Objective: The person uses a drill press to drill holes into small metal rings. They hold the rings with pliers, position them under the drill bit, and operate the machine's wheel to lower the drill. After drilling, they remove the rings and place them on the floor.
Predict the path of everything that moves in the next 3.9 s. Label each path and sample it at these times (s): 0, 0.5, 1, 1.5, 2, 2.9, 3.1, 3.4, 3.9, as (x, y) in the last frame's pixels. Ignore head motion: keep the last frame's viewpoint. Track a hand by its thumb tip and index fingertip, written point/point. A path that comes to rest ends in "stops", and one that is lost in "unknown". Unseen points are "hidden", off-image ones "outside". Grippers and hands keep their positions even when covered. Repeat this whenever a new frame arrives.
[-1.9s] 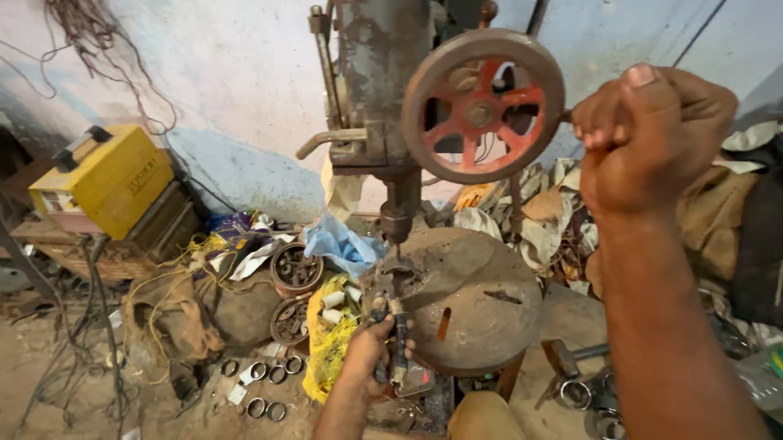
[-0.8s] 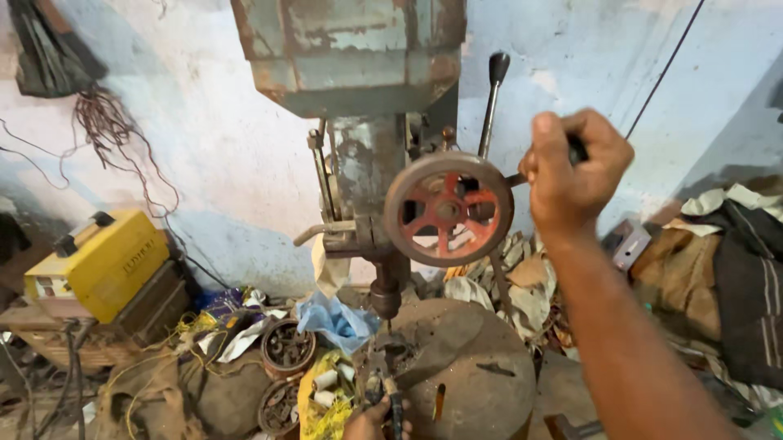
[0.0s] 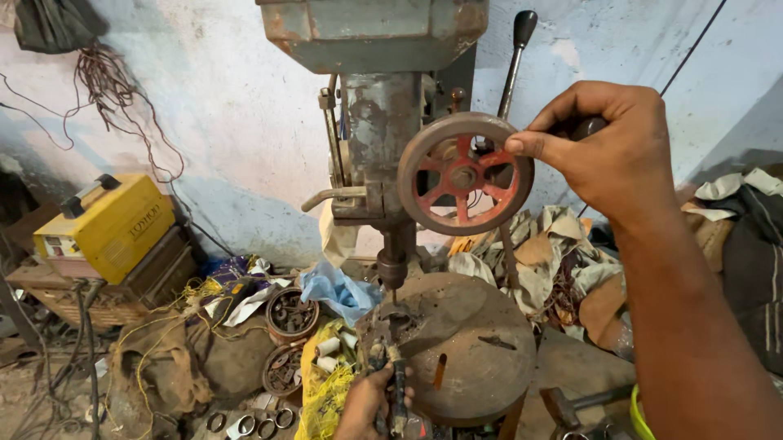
drill press spoked feed lever: (551, 137) (536, 214) (552, 165) (554, 169) (530, 227) (532, 228) (532, 229) (531, 231) (528, 234)
right hand: (517, 137)/(533, 133) (592, 218)/(571, 244) (603, 126)/(593, 169) (599, 130)/(591, 182) (578, 273)/(560, 294) (581, 280)/(562, 300) (583, 283)/(561, 302) (583, 290)/(559, 308) (593, 295)/(554, 309)

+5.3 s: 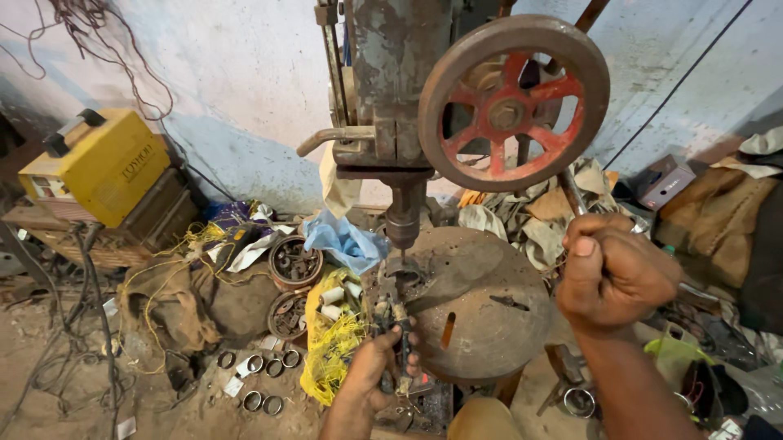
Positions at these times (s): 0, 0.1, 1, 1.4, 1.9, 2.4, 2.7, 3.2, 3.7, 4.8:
right hand: (591, 231)/(586, 264) (590, 229)/(582, 257) (578, 220)/(575, 249) (582, 220)/(575, 249) (600, 224)/(571, 255) (600, 220)/(573, 251) (594, 220)/(574, 250) (595, 218)/(573, 251) stops

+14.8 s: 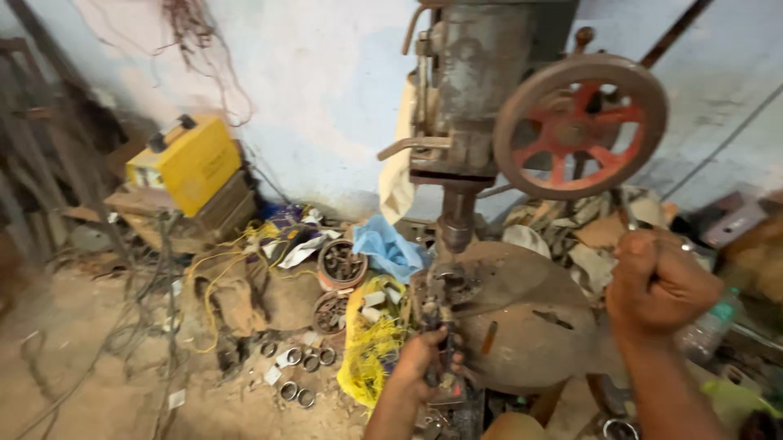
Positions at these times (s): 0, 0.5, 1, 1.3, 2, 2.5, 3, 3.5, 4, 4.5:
right hand: (645, 238)/(622, 265) (640, 238)/(617, 272) (637, 236)/(618, 265) (636, 237)/(618, 265) (632, 238)/(620, 269) (632, 238)/(618, 268) stops

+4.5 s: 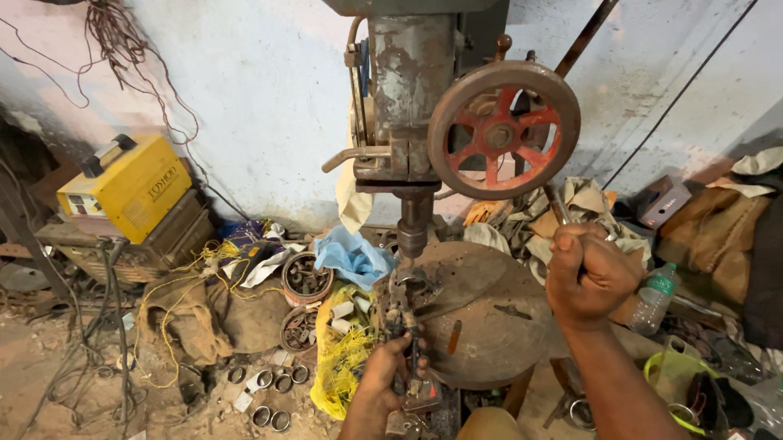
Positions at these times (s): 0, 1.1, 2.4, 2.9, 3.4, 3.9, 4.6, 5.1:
pliers with dark handles: (401, 328) (399, 328) (397, 330) (397, 332) (392, 334) (394, 321) (408, 330) (423, 336)
small metal ring: (414, 285) (411, 283) (412, 285) (413, 287) (400, 280) (388, 293) (399, 290) (405, 291)
drill press spoked feed lever: (555, 202) (552, 206) (541, 218) (594, 180) (596, 79) (585, 86) (582, 68) (598, 69)
left hand: (407, 336)/(417, 338) (406, 335)/(414, 333) (402, 336)/(412, 344) (404, 335)/(413, 341) (392, 334)/(403, 346) (398, 353)/(385, 332) (425, 368)/(399, 319) (434, 337)/(448, 346)
right hand: (566, 228)/(559, 255) (558, 234)/(556, 259) (535, 248)/(541, 275) (581, 160)/(599, 185) outside/(630, 31) (640, 8)/(629, 44) (632, 2)/(623, 35) (641, 20)/(634, 48)

